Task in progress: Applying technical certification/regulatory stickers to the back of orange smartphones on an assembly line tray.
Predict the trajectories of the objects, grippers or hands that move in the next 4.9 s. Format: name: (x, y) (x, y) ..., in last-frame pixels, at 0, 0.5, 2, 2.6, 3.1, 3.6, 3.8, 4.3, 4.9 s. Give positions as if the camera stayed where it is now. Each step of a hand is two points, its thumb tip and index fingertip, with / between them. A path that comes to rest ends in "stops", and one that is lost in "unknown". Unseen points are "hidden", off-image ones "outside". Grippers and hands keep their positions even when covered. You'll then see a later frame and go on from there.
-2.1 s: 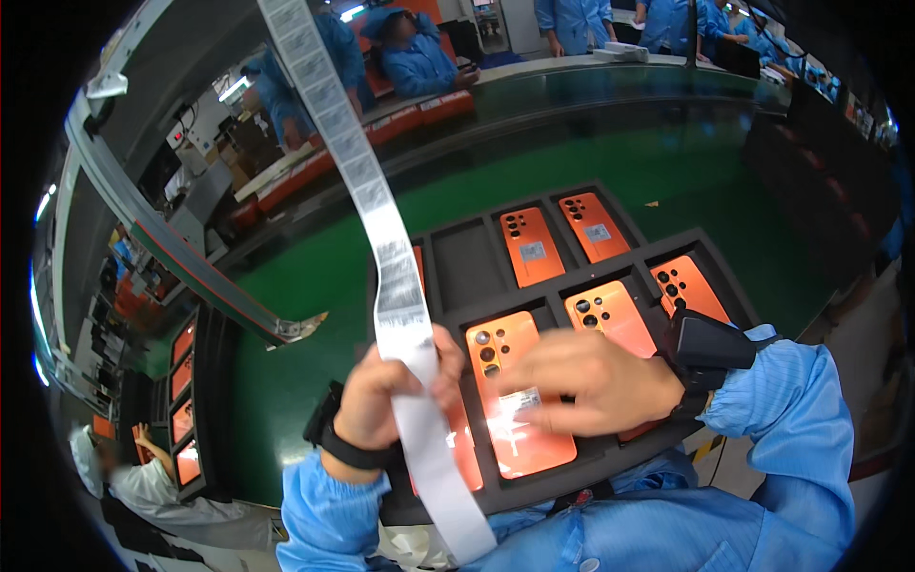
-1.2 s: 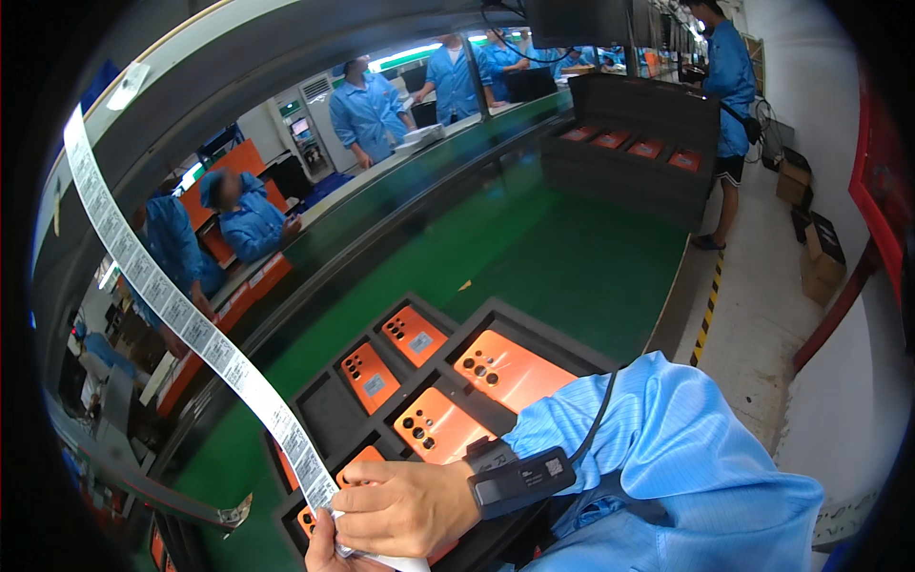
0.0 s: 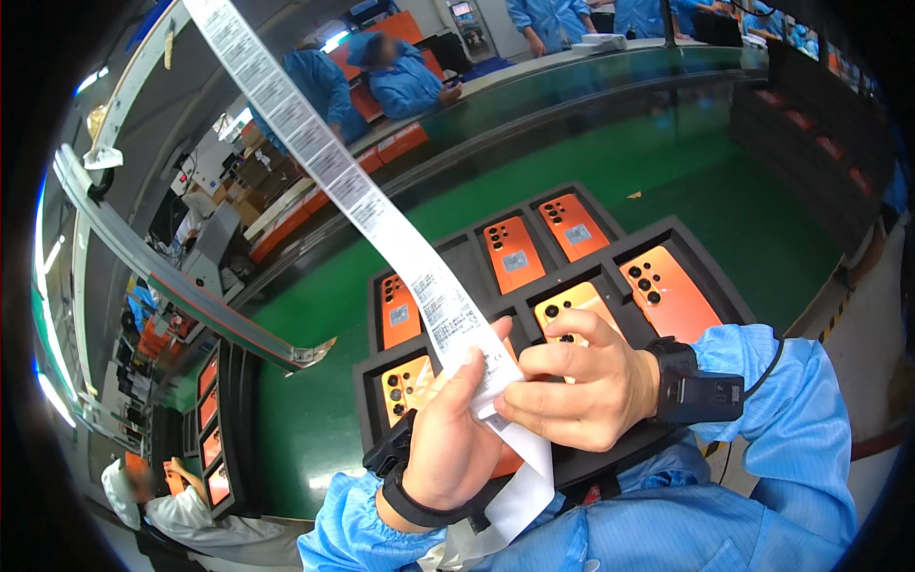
long white strip of printed labels: (393, 240) (453, 231) (599, 197) (475, 206) (463, 220) stops
small grey regulatory sticker: (493, 419) (605, 318) (697, 246) (601, 380) (599, 378) (598, 377) (598, 378) (598, 377) (595, 371)
small grey regulatory sticker: hidden (550, 316) hidden (493, 262) stops
left hand: (476, 355)/(506, 328) (581, 416)/(586, 394) (643, 403)/(638, 384) (513, 269)/(516, 272) stops
right hand: (546, 413)/(528, 404) (624, 325)/(621, 279) (708, 247)/(702, 239) (604, 363)/(609, 357) unknown

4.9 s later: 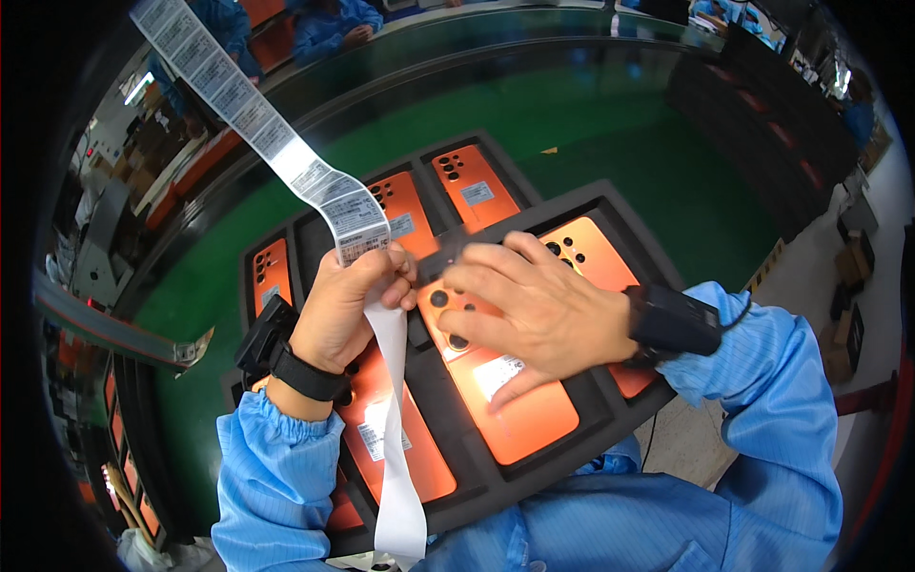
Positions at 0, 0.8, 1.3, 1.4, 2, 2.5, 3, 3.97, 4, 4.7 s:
long white strip of printed labels: (317, 183) (247, 120) (298, 94) (302, 95) (320, 107) (285, 118) (293, 181) (354, 112) (367, 96) (448, 84)
small grey regulatory sticker: (365, 243) (405, 295) (413, 360) (414, 366) (406, 391) (415, 380) (573, 356) (712, 237) (718, 239) (670, 232)
left hand: (390, 251)/(400, 254) (432, 341)/(475, 288) (370, 288)/(436, 270) (376, 301)/(433, 276) (370, 312)/(434, 294) (378, 295)/(443, 281) (416, 277)/(454, 266) (610, 388)/(619, 358) (615, 388)/(624, 357) (648, 395)/(642, 347)
right hand: (494, 386)/(461, 321) (456, 307)/(434, 241) (447, 341)/(420, 317) (451, 350)/(422, 328) (449, 374)/(425, 364) (457, 368)/(430, 352) (600, 356)/(617, 336) (731, 241)/(739, 234) (731, 243)/(738, 234) (693, 241)/(695, 219)

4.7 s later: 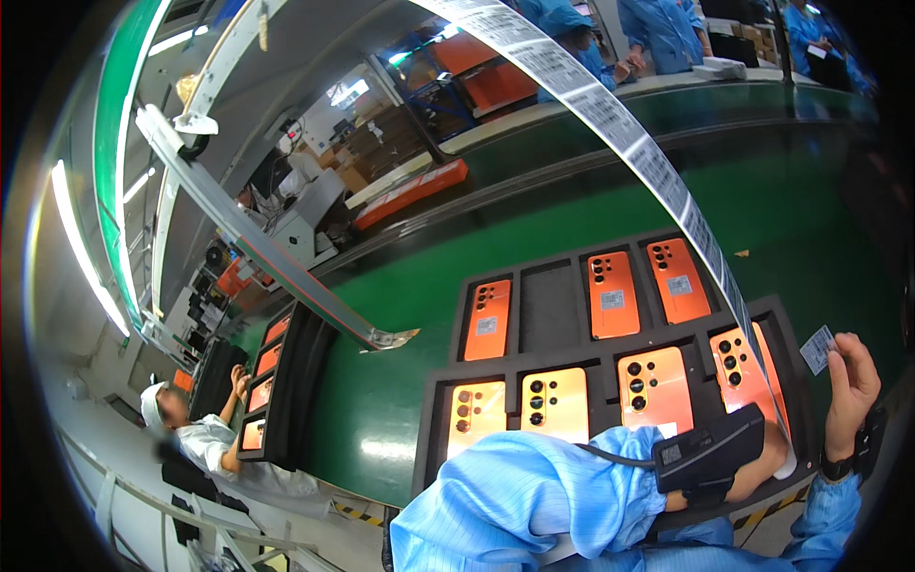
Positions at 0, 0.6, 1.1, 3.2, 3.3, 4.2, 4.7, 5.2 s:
long white strip of printed labels: (669, 186) (680, 170) (633, 230) (619, 243) (619, 242) (625, 243) (627, 239) (607, 233)
small grey regulatory sticker: (818, 349) (821, 342) (820, 350) (759, 412) (758, 412) (750, 412) (754, 419) (754, 419)
left hand: (754, 492)/(767, 450) (741, 478)/(755, 453) (733, 362)/(744, 350) (709, 306)/(706, 308) (711, 305)/(707, 309) (713, 306)/(712, 312) (720, 301)/(715, 309) (704, 319)/(716, 305)
right hand: (832, 360)/(838, 339) (835, 348)/(834, 344) (827, 358)/(831, 348) (747, 406)/(754, 406) (746, 407)/(752, 407) (738, 407)/(744, 367) (766, 375)/(758, 327) (746, 472)/(741, 440)

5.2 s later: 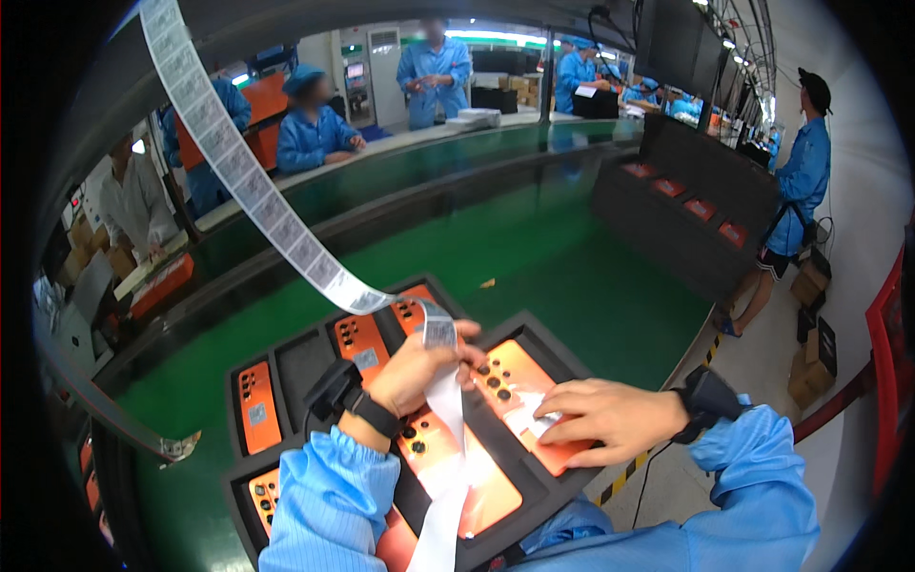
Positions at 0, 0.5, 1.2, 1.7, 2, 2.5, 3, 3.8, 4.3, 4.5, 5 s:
long white strip of printed labels: (350, 293) (348, 295) (323, 287) (262, 255) (206, 348) (173, 410) stops
left hand: (461, 347)/(471, 331) (460, 348)/(471, 325) (459, 355)/(468, 327) (336, 441)/(356, 375) outside outside unknown
right hand: (573, 455)/(550, 433) (558, 435)/(528, 406) (587, 484)/(559, 468) (552, 413)/(536, 394) (435, 422)/(415, 402) (312, 498)/(287, 482) (315, 494)/(290, 480) (329, 496)/(303, 484) (327, 497)/(302, 486) (335, 500)/(305, 488) (330, 494)/(297, 483)

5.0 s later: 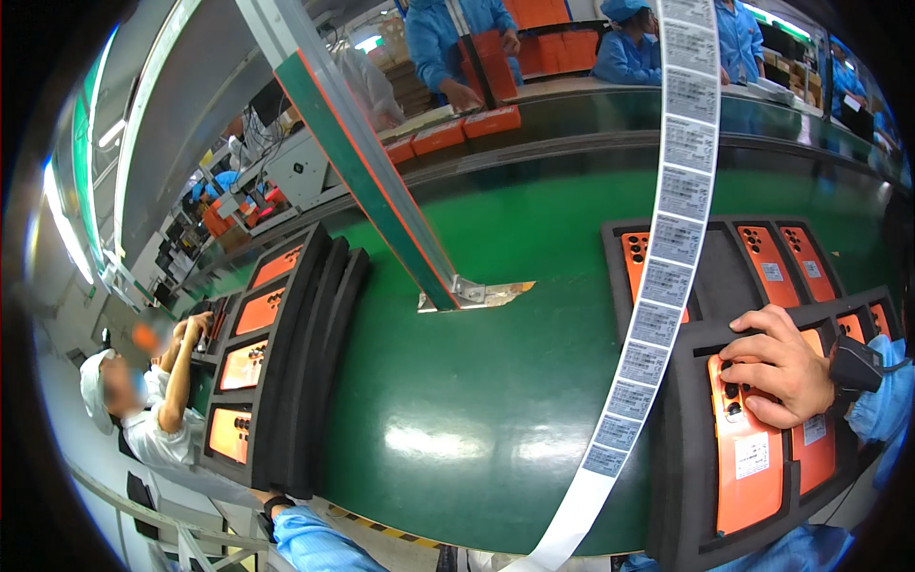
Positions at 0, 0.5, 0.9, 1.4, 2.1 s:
left hand: (243, 469)/(249, 461) (303, 503)/(311, 489) (508, 475)/(514, 456) (640, 448)/(635, 432) (635, 448)/(631, 438)
right hand: (752, 399)/(732, 377) (716, 408)/(706, 392) (610, 265)/(607, 255) (498, 318)/(489, 287) (525, 303)/(516, 271)

